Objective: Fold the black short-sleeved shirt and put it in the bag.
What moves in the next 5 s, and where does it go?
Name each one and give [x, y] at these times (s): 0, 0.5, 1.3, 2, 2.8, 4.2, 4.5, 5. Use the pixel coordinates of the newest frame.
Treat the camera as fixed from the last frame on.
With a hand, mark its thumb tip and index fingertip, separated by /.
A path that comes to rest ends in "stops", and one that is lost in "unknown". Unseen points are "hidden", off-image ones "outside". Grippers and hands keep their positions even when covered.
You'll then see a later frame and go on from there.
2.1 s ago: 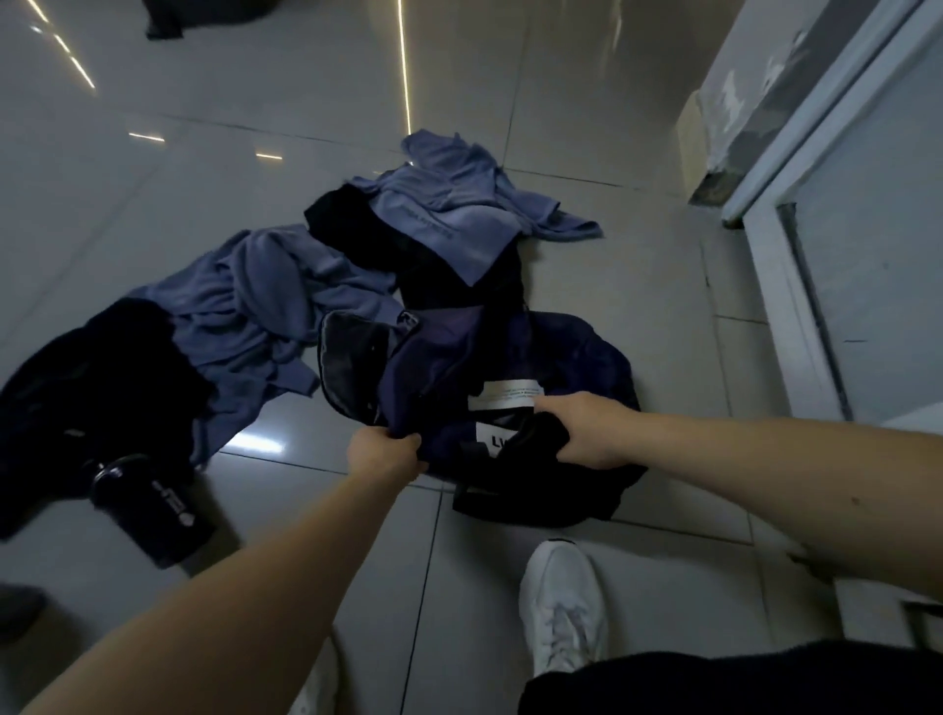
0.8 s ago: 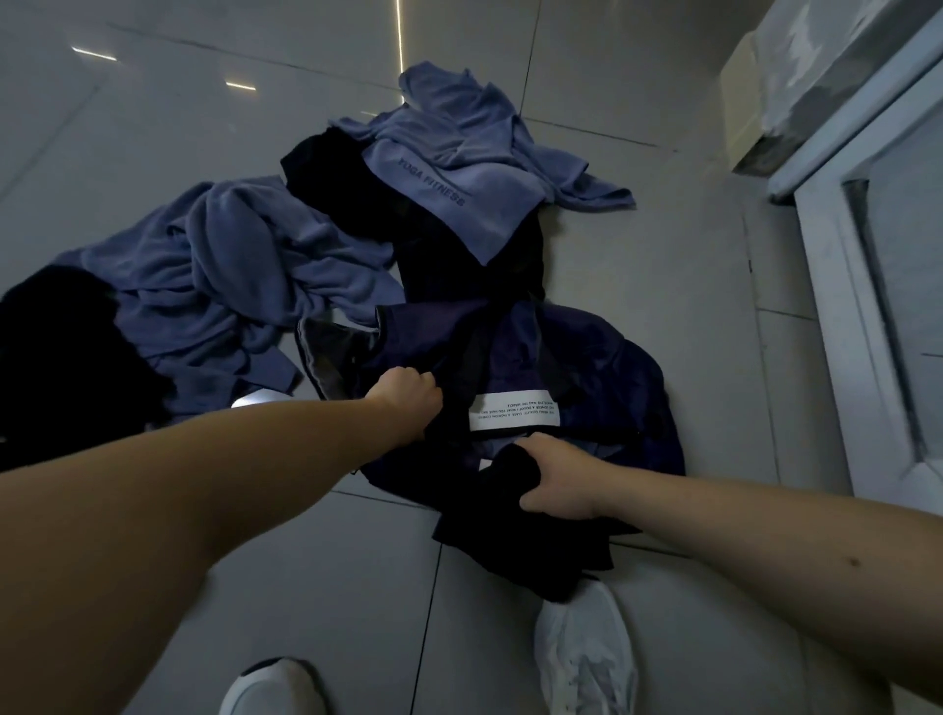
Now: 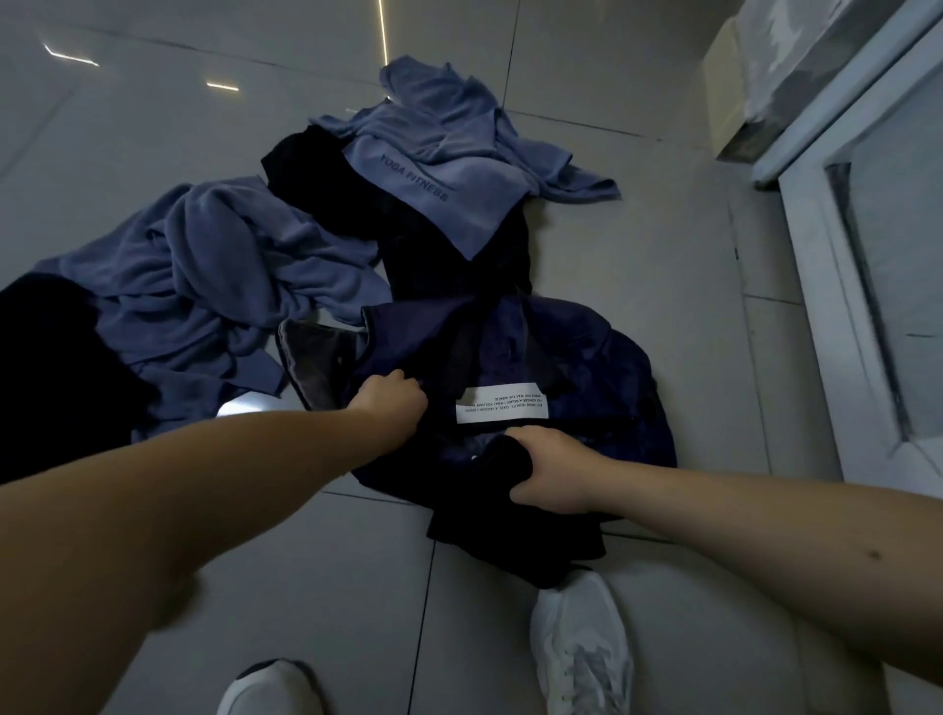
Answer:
navy duffel bag: [494, 398] [479, 422] [463, 428] [459, 430] [478, 430] [460, 417] stops
folded black short-sleeved shirt: [498, 509] [514, 511] [486, 387] [447, 381] [495, 370] [531, 381] stops
left hand: [406, 405]/[410, 400] [378, 338]/[383, 356] [397, 403]/[417, 375] [388, 400]/[411, 359] [473, 403]/[461, 310] [530, 411]/[495, 344] [537, 399]/[492, 344] [548, 396]/[487, 350]
right hand: [511, 489]/[497, 461] [533, 503]/[518, 480] [510, 372]/[505, 360] [474, 376]/[460, 345] [496, 391]/[507, 357] [576, 349]/[563, 336] [580, 377]/[568, 336] [589, 420]/[597, 364]

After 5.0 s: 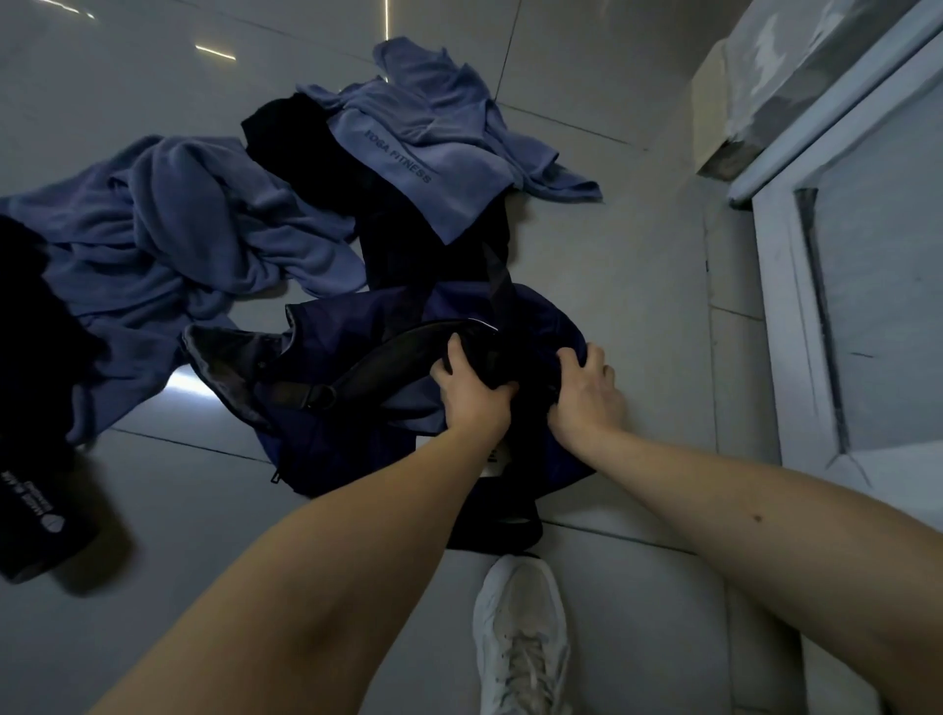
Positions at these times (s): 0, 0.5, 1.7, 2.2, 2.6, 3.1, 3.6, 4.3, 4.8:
navy duffel bag: [420, 395] [420, 396] [422, 399] [426, 400] [427, 401] [435, 402] [454, 407] [529, 401] [548, 422]
folded black short-sleeved shirt: [498, 369] [495, 368] [491, 381] [493, 388] [498, 398] [499, 399] [520, 409] [580, 404] hidden
left hand: [512, 384]/[455, 335] [509, 387]/[454, 334] [494, 396]/[449, 343] [489, 414]/[446, 350] [492, 418]/[490, 370] [530, 462]/[542, 426] [492, 431]/[487, 393] [542, 420]/[544, 411] [449, 400]/[456, 399]
right hand: [551, 412]/[562, 357] [548, 431]/[535, 416] [535, 458]/[533, 453] [551, 449]/[527, 458] [554, 397]/[543, 337] [555, 351]/[561, 352] [569, 354]/[573, 361] [653, 363]/[656, 367] [514, 348]/[519, 329]

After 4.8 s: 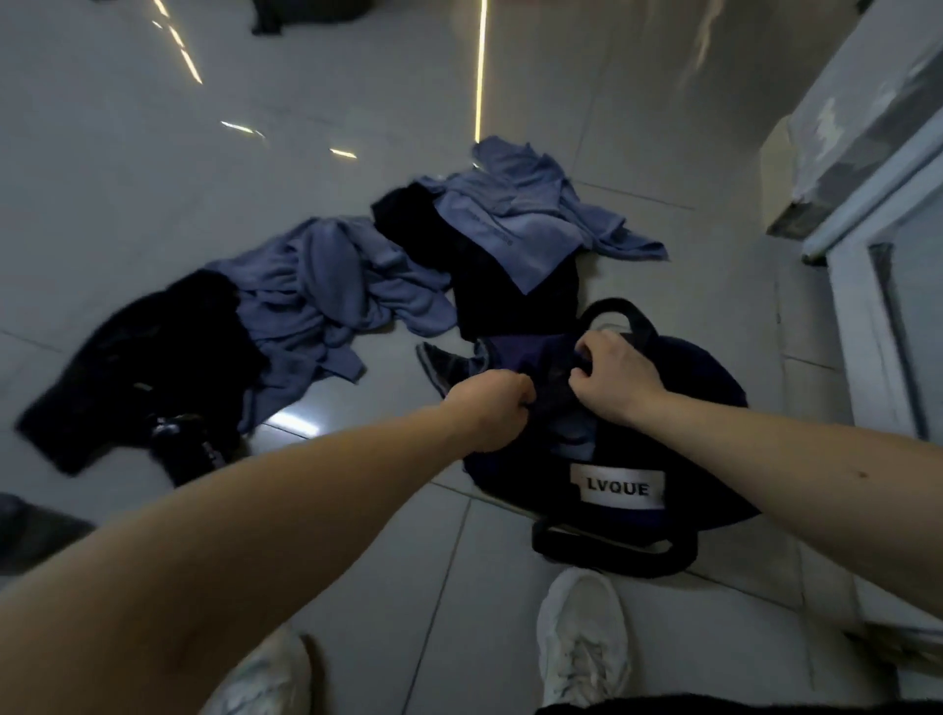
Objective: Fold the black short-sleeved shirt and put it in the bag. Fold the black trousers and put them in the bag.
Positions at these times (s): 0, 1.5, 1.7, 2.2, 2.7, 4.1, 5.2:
black trousers: [144, 366] [144, 366] [144, 366] [136, 362] [152, 336] [298, 337] [301, 350]
left hand: [518, 406]/[523, 407] [266, 400]/[273, 391] [267, 401]/[269, 392] [198, 371]/[196, 358] [137, 264]/[141, 270] [224, 242]/[243, 249] [193, 199]/[216, 217]
right hand: [574, 369]/[580, 355] [331, 381]/[323, 368] [335, 371]/[330, 358] [269, 356]/[271, 355] [199, 328]/[207, 298] [247, 221]/[296, 228] [285, 184]/[291, 204]

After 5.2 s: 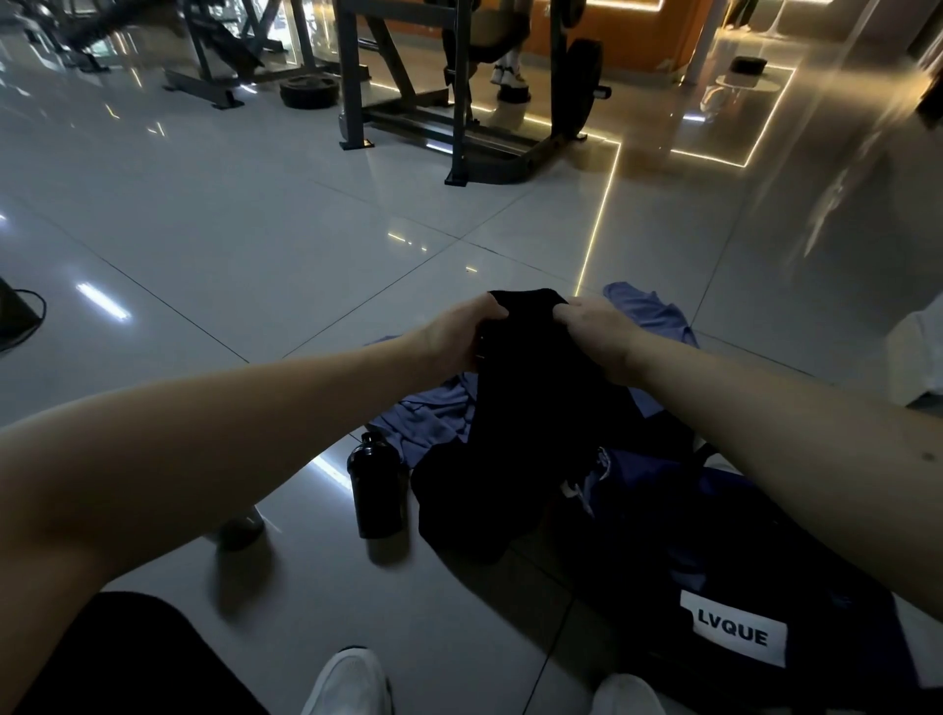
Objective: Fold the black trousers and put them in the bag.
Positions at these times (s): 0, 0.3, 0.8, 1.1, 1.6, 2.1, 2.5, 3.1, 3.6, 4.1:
black trousers: [508, 420] [503, 426] [508, 420] [509, 429] [492, 422] [509, 446] [475, 509] [450, 470] [457, 427] [430, 473]
left hand: [507, 314]/[510, 326] [509, 335]/[513, 332] [522, 325]/[509, 324] [504, 356]/[496, 351] [490, 346]/[473, 347] [502, 312]/[487, 324] [367, 440]/[373, 436] [335, 354]/[347, 364] [442, 295]/[443, 325] [461, 348]/[448, 370]
right hand: [548, 313]/[546, 324] [555, 316]/[550, 321] [553, 314]/[547, 316] [529, 335]/[532, 345] [549, 354]/[546, 355] [559, 261]/[531, 300] [605, 342]/[600, 364] [621, 365]/[610, 362] [534, 338]/[516, 319] [502, 404]/[480, 361]

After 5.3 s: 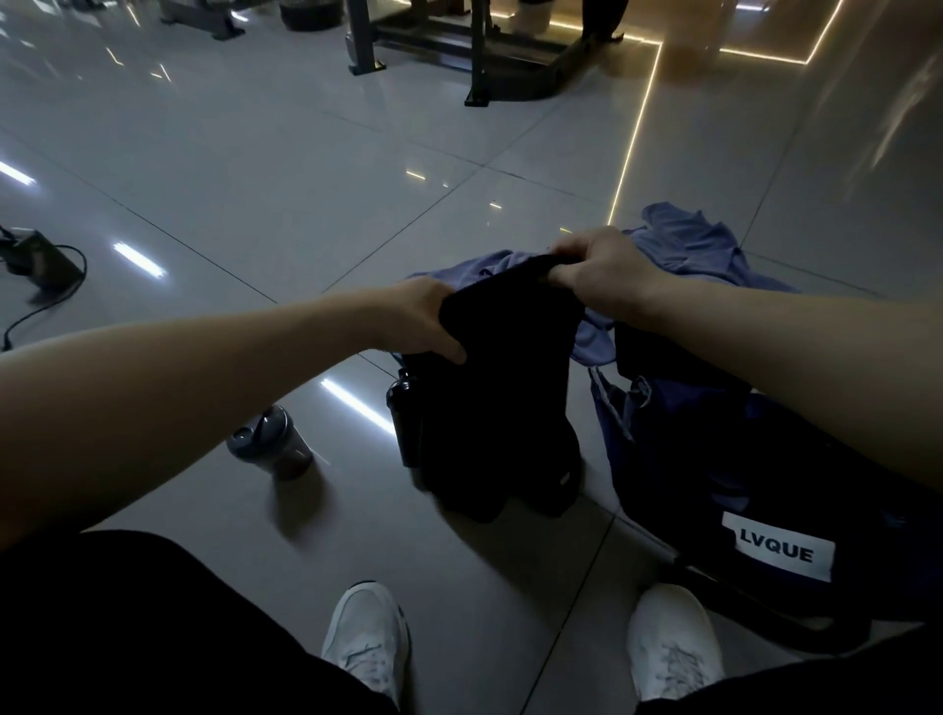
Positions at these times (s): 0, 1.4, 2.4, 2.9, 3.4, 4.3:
black trousers: [498, 391] [505, 383] [521, 395] [523, 380] [543, 346] [510, 350]
left hand: [461, 361]/[460, 339] [474, 355]/[449, 349] [490, 298]/[484, 277] [499, 310]/[484, 313] [502, 334]/[501, 329] [401, 327]/[395, 325]
right hand: [546, 274]/[538, 277] [542, 266]/[540, 269] [508, 312]/[505, 269] [514, 236]/[516, 238] [571, 150]/[574, 158] [722, 184]/[711, 188]

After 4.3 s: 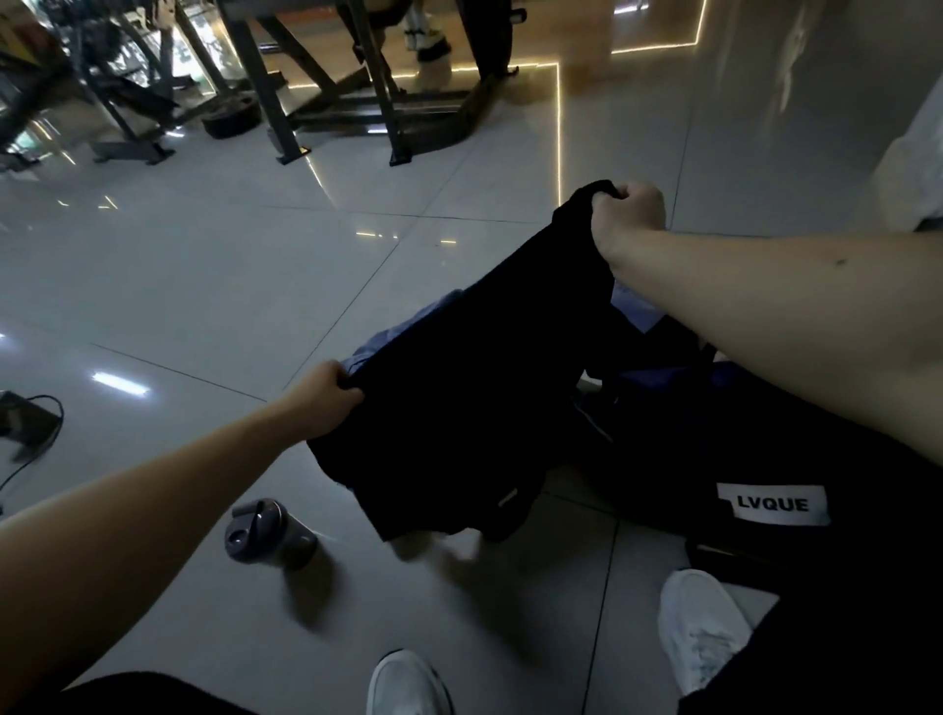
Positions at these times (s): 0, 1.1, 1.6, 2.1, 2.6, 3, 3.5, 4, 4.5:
black trousers: [464, 391] [432, 405] [428, 349] [438, 332] [460, 403] [476, 435] [483, 436] [477, 425] [479, 440]
left hand: [359, 396]/[352, 397] [422, 298]/[398, 291] [433, 365]/[386, 340] [377, 363]/[377, 377] [368, 320]/[363, 324] [424, 339]/[425, 334] [435, 396]/[430, 388] [425, 376]/[405, 374] [438, 372]/[428, 370]
right hand: [606, 196]/[600, 201] [414, 329]/[420, 326] [423, 244]/[414, 240] [475, 205]/[470, 204] [535, 297]/[541, 295] [472, 355]/[467, 297] [441, 353]/[443, 345] [505, 359]/[502, 357] [466, 399]/[451, 389]

